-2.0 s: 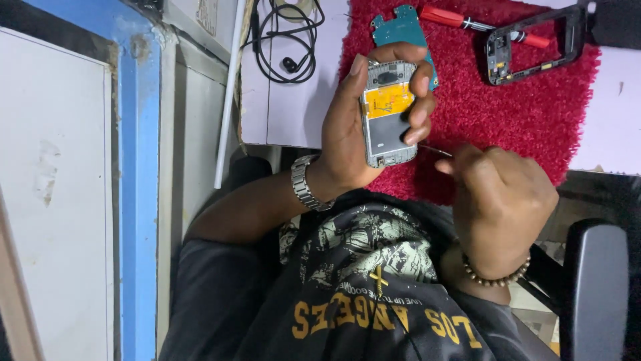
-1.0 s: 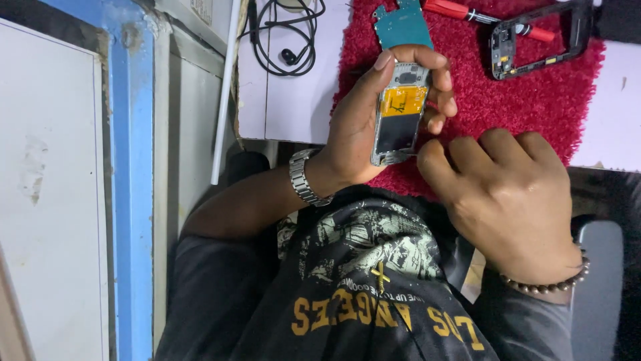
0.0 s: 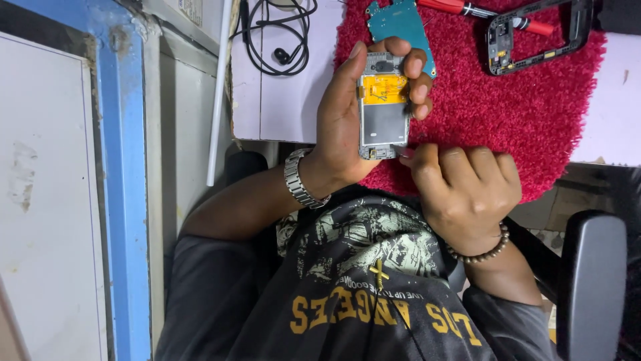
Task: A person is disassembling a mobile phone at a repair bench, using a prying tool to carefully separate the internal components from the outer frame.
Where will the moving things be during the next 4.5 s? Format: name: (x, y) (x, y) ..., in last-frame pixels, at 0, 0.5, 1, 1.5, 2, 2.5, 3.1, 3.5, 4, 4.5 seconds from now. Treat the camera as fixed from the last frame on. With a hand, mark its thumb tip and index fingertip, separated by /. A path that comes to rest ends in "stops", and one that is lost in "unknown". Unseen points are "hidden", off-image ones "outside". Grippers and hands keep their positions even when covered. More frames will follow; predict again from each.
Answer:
gray phone front frame: (384, 106) (384, 107) (383, 116) (384, 112) (382, 110) (416, 118) (424, 129) (426, 138) (425, 141) (427, 145)
LCD panel with orange flex cable: (385, 110) (384, 111) (383, 119) (384, 114) (386, 111) (424, 116) (429, 127) (431, 143) (430, 149) (430, 154)
flat metal blade: (405, 153) (400, 158) (406, 163) (406, 163) (414, 159) (452, 167) (505, 208) (486, 204) (458, 200) (457, 202)
left hand: (361, 50)/(404, 54) (359, 50)/(404, 57) (348, 65)/(406, 64) (354, 54)/(403, 57) (349, 51)/(403, 52) (409, 121)/(452, 40) (411, 132)/(465, 55) (414, 147)/(475, 61) (410, 156)/(473, 69) (408, 163)/(479, 73)
right hand: (404, 144)/(432, 154) (401, 168)/(417, 136) (403, 179)/(432, 132) (402, 179)/(427, 163) (413, 174)/(435, 159) (453, 178)/(467, 163) (505, 194)/(532, 201) (517, 217)/(498, 211) (488, 209)/(476, 197) (474, 198)/(474, 202)

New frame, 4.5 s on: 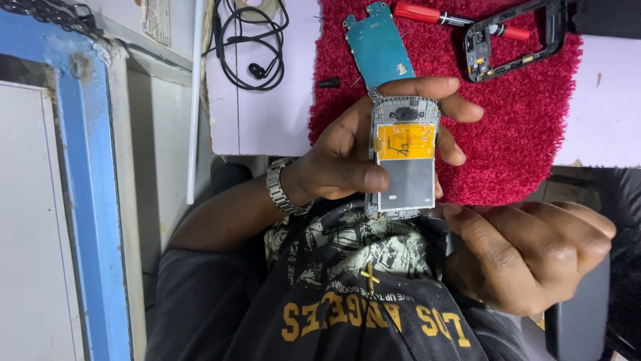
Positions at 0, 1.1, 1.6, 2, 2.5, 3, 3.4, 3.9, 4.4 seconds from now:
LCD panel with orange flex cable: (406, 166) (409, 157) (405, 159) (405, 152) (403, 149) (402, 145) (408, 150) (408, 149) (413, 148)
flat metal blade: (437, 213) (442, 214) (439, 211) (440, 210) (439, 200) (433, 195) (434, 197) (432, 193) (443, 190)
left hand: (381, 179)/(451, 82) (381, 171)/(437, 81) (377, 174)/(438, 85) (377, 166)/(432, 81) (375, 158)/(426, 79) (373, 154)/(426, 78) (377, 163)/(433, 82) (379, 160)/(433, 81) (386, 161)/(429, 81)
right hand: (453, 209)/(454, 212) (465, 233)/(458, 223) (457, 221)/(458, 212) (458, 219)/(458, 219) (454, 205)/(449, 212) (453, 190)/(441, 202) (460, 186)/(444, 203) (457, 197)/(446, 195) (467, 190)/(459, 192)

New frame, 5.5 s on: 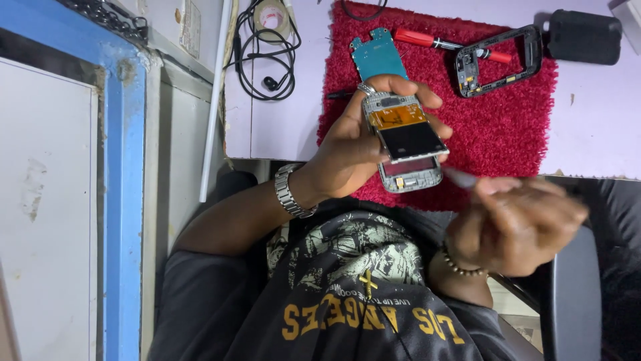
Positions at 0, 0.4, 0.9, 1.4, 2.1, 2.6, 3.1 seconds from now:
gray phone front frame: (403, 143) (399, 137) (419, 156) (423, 155) (418, 157) (417, 159) (411, 155)
LCD panel with orange flex cable: (406, 133) (405, 120) (427, 168) (429, 168) (425, 173) (425, 173) (427, 183)
flat metal blade: (463, 179) (457, 113) (480, 124) stops
left hand: (387, 142)/(408, 97) (391, 128)/(413, 91) (428, 182)/(450, 105) (435, 174)/(457, 113) (431, 178)/(447, 117) (429, 169)/(443, 117) (425, 164)/(442, 115)
right hand: (489, 181)/(487, 187) (472, 112)/(470, 116) (426, 209)/(458, 183) (433, 170)/(428, 172) (423, 169)/(428, 171) (424, 167)/(429, 171) (435, 178)/(439, 181)

